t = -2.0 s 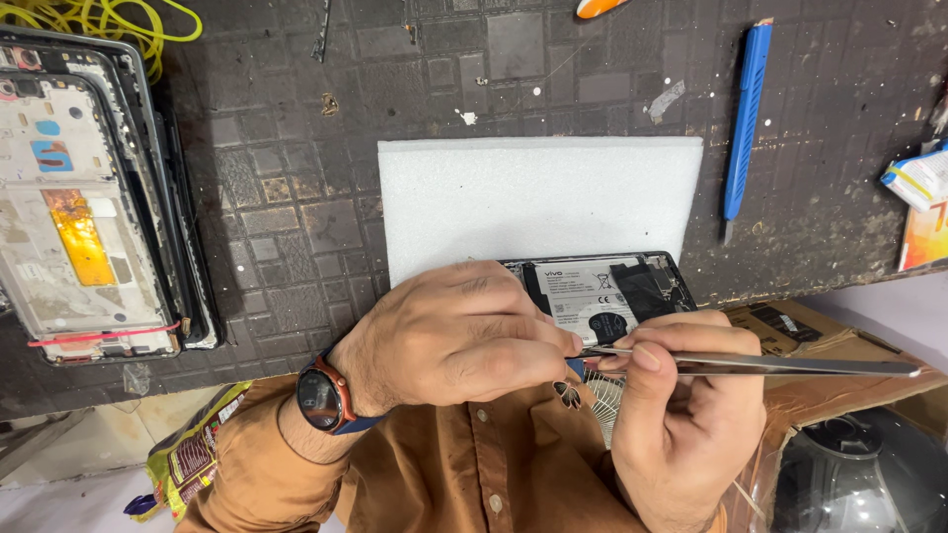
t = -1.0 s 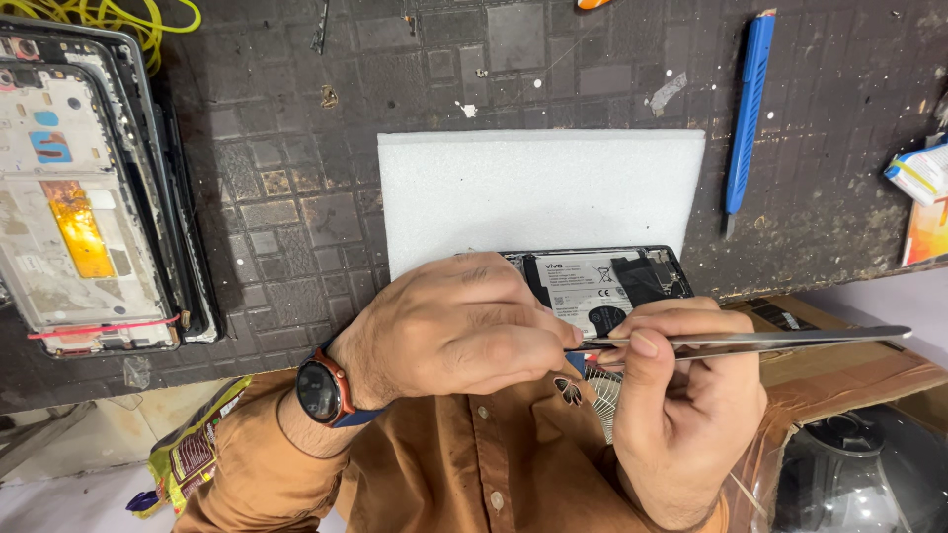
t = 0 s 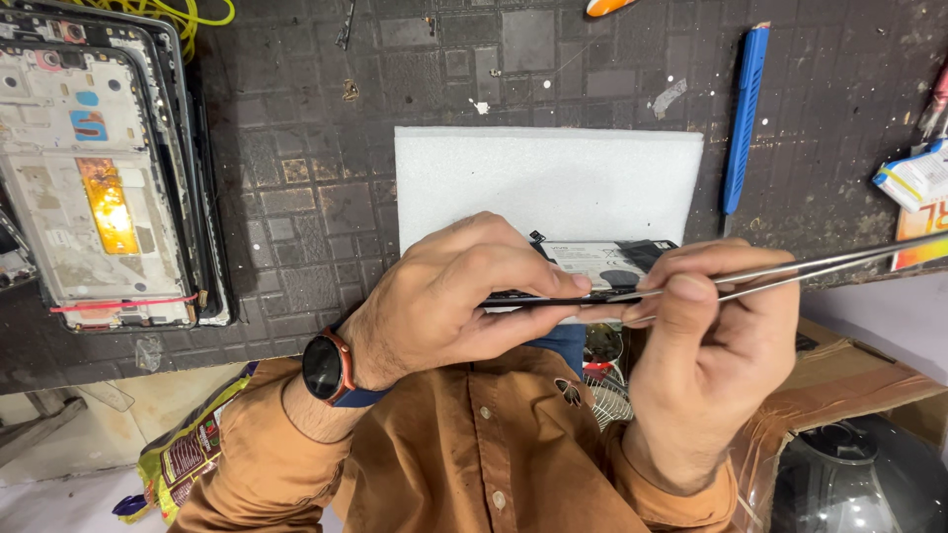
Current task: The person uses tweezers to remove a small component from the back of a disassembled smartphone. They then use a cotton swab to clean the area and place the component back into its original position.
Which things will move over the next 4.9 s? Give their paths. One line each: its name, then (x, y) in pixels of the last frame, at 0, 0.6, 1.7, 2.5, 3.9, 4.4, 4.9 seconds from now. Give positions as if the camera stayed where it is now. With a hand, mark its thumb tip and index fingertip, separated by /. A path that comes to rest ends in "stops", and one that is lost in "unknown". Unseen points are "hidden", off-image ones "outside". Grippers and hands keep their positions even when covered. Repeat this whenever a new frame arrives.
metal tweezers: (770, 275) (650, 328) (648, 347) stops
left hand: (566, 315)/(549, 273) (565, 319)/(545, 268) (563, 312)/(540, 288) (568, 310)/(547, 275) (564, 312)/(544, 285) (562, 326)/(534, 309) (563, 316)/(539, 286)
right hand: (692, 267)/(689, 278) (582, 303)/(610, 275) (572, 309)/(601, 281) (575, 304)/(602, 280) (573, 307)/(600, 281) stops

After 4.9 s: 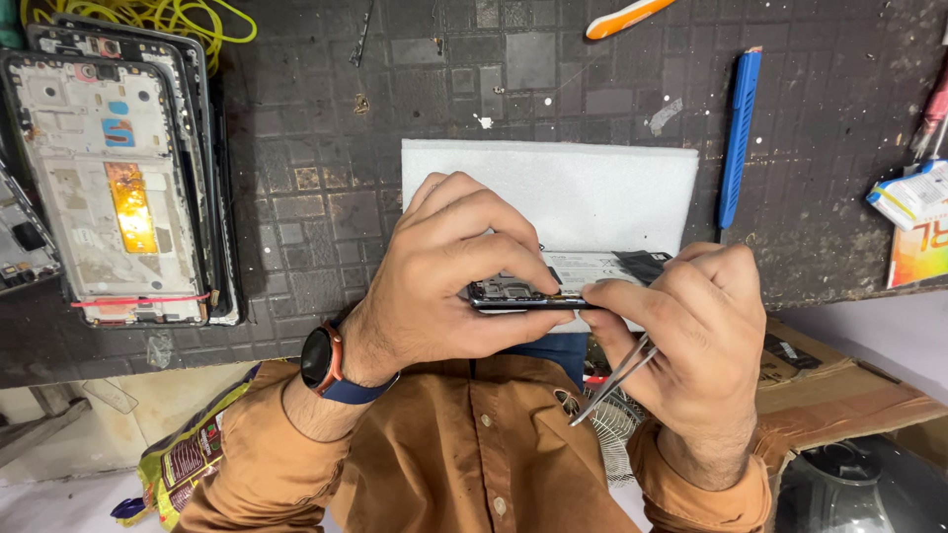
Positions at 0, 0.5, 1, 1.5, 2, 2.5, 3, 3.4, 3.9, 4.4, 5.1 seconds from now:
opened smartphone with exposed battery: (587, 277) (586, 276) (585, 277) (585, 277) (577, 290) (574, 291) (574, 289) (574, 287) (572, 287) (572, 288) (579, 281)
metal tweezers: (641, 352) (641, 353) (640, 355) (639, 356) (626, 396) (621, 408) (623, 403) (625, 401) (625, 401) (625, 399) (615, 395)
left hand: (562, 315)/(539, 286) (559, 320)/(537, 297) (557, 320)/(535, 289) (557, 319)/(536, 290) (545, 335)/(527, 314) (540, 344)/(523, 336) (552, 338)/(527, 322) (552, 334)/(539, 315) (546, 339)/(533, 321) (546, 331)/(529, 317) (551, 323)/(537, 305)
right hand: (575, 315)/(595, 286) (576, 313)/(596, 287) (577, 317)/(595, 291) (577, 316)/(595, 289) (564, 343)/(585, 313) (563, 343)/(578, 331) (557, 346)/(575, 324) (558, 348)/(578, 317) (557, 352)/(576, 320) (557, 350)/(578, 316) (563, 333)/(582, 311)

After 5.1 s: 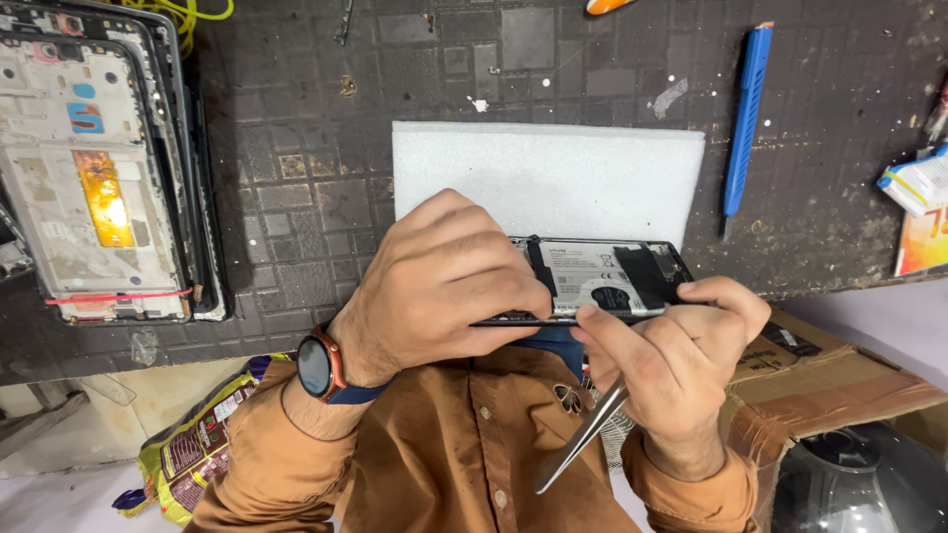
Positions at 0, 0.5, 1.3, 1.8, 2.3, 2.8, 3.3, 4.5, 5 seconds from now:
opened smartphone with exposed battery: (578, 280) (574, 254) (566, 256) stops
metal tweezers: (613, 397) (613, 378) (718, 404) (651, 395) (652, 383) (652, 381) (655, 379) (661, 375) (661, 371)
left hand: (549, 325)/(534, 307) (550, 315)/(549, 293) (545, 309)/(539, 291) (534, 313)/(537, 294) stops
right hand: (560, 332)/(581, 310) (552, 297)/(579, 290) (644, 371)/(671, 348) (576, 335)/(612, 338) (571, 327)/(605, 333) (569, 323)/(602, 326) stops

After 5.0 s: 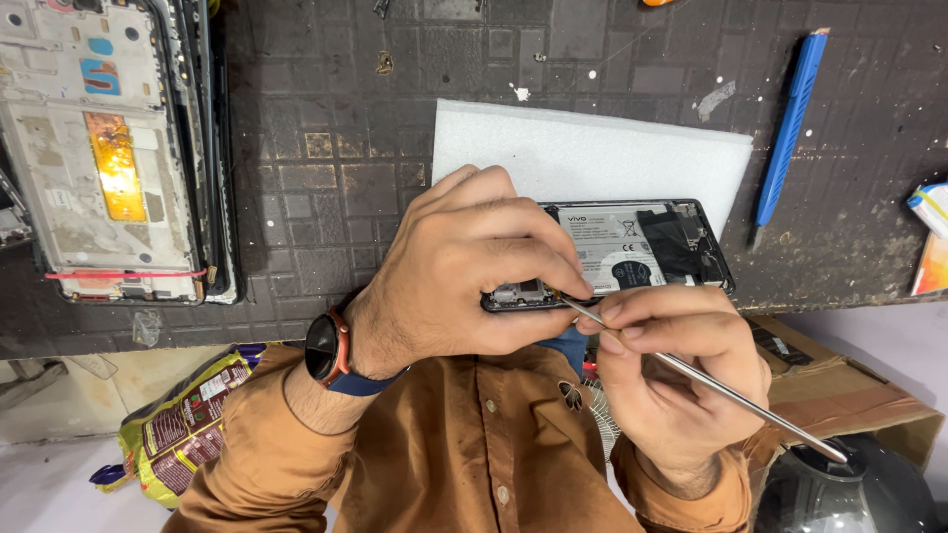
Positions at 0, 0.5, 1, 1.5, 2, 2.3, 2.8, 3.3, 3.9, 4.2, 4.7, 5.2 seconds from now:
opened smartphone with exposed battery: (600, 255) (600, 253) (608, 244) (608, 244) (609, 240) (604, 237) (607, 240) (605, 237) stops
metal tweezers: (699, 376) (719, 349) (785, 287) (821, 269) (672, 302) (667, 305) (682, 311) (677, 308) (676, 308) (670, 298) (671, 294) (680, 294)
left hand: (566, 313)/(571, 293) (572, 311)/(572, 290) (577, 289)/(579, 268) (583, 287)/(563, 274) (591, 292)/(575, 262) (591, 289)/(571, 260) (591, 288)/(570, 260) (590, 283)/(568, 257) (586, 284)/(568, 262) (588, 282)/(579, 251) (589, 288)/(570, 261) (582, 285)/(557, 262)
right hand: (602, 320)/(637, 327) (620, 312)/(652, 303) (677, 258)/(717, 250) (721, 270)/(743, 250) (614, 305)/(640, 254) (606, 280)/(622, 248) (601, 283)/(632, 253) (600, 280)/(631, 253) (604, 284)/(626, 258) (614, 280)/(622, 252) (607, 275)/(624, 251) (606, 278)/(625, 252)

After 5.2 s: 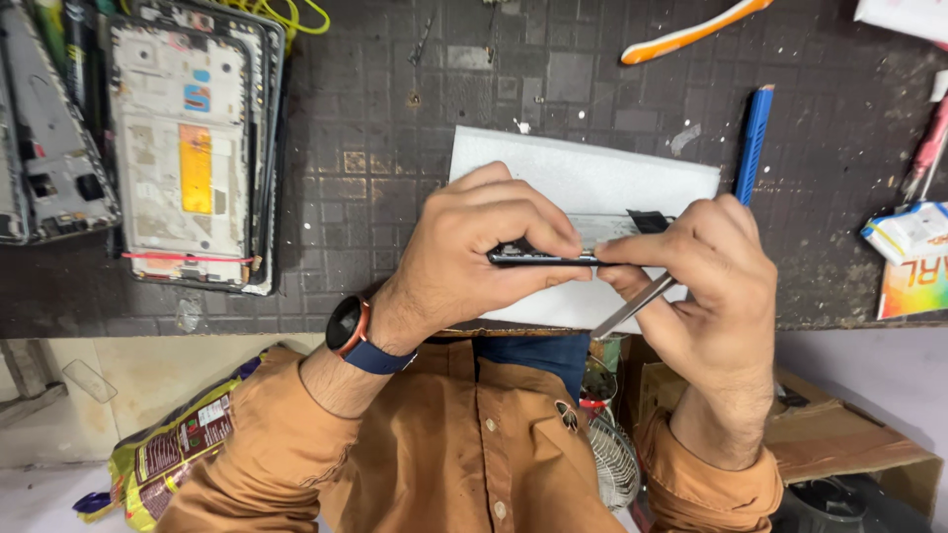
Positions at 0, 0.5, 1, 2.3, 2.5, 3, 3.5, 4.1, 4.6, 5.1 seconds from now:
metal tweezers: (661, 283) (635, 289) (720, 126) hidden hidden hidden hidden hidden hidden hidden
right hand: (599, 273)/(614, 249) (597, 268)/(613, 249) (742, 166)/(754, 145) (339, 9)/outside outside outside outside (410, 7)/outside (393, 4)/outside (629, 133)/(645, 106)

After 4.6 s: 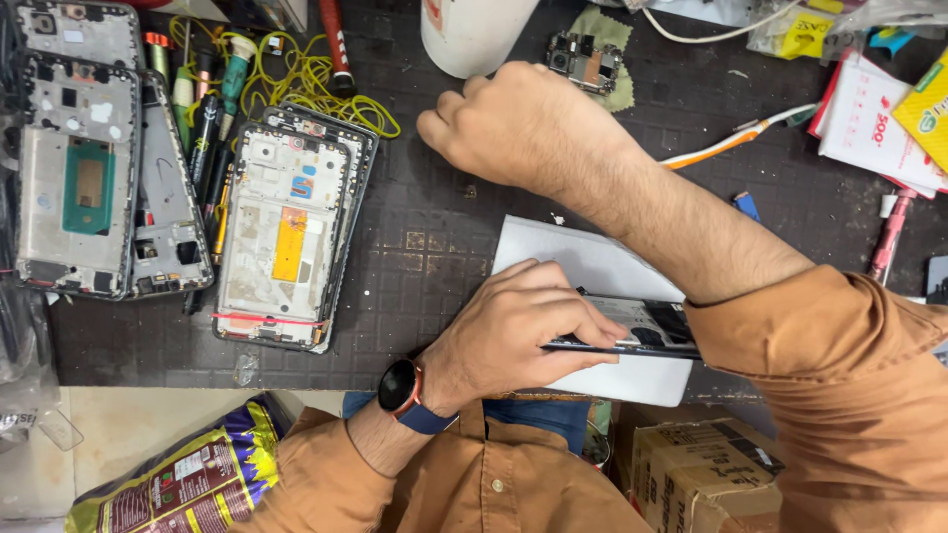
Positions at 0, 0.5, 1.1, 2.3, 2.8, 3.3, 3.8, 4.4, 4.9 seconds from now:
left hand: (606, 361)/(595, 343) (613, 362)/(604, 339) (609, 357)/(600, 336) (603, 359)/(600, 334) (602, 356)/(594, 334) (603, 354)/(599, 333) (605, 351)/(604, 322) (597, 348)/(604, 331) (601, 353)/(605, 331)
right hand: (463, 126)/(464, 119) (664, 259)/(680, 245) (634, 351)/(644, 342) (611, 345)/(622, 335) (615, 347)/(625, 339) (600, 347)/(614, 340) (609, 338)/(635, 332) (608, 339)/(604, 341) (607, 334)/(616, 340)

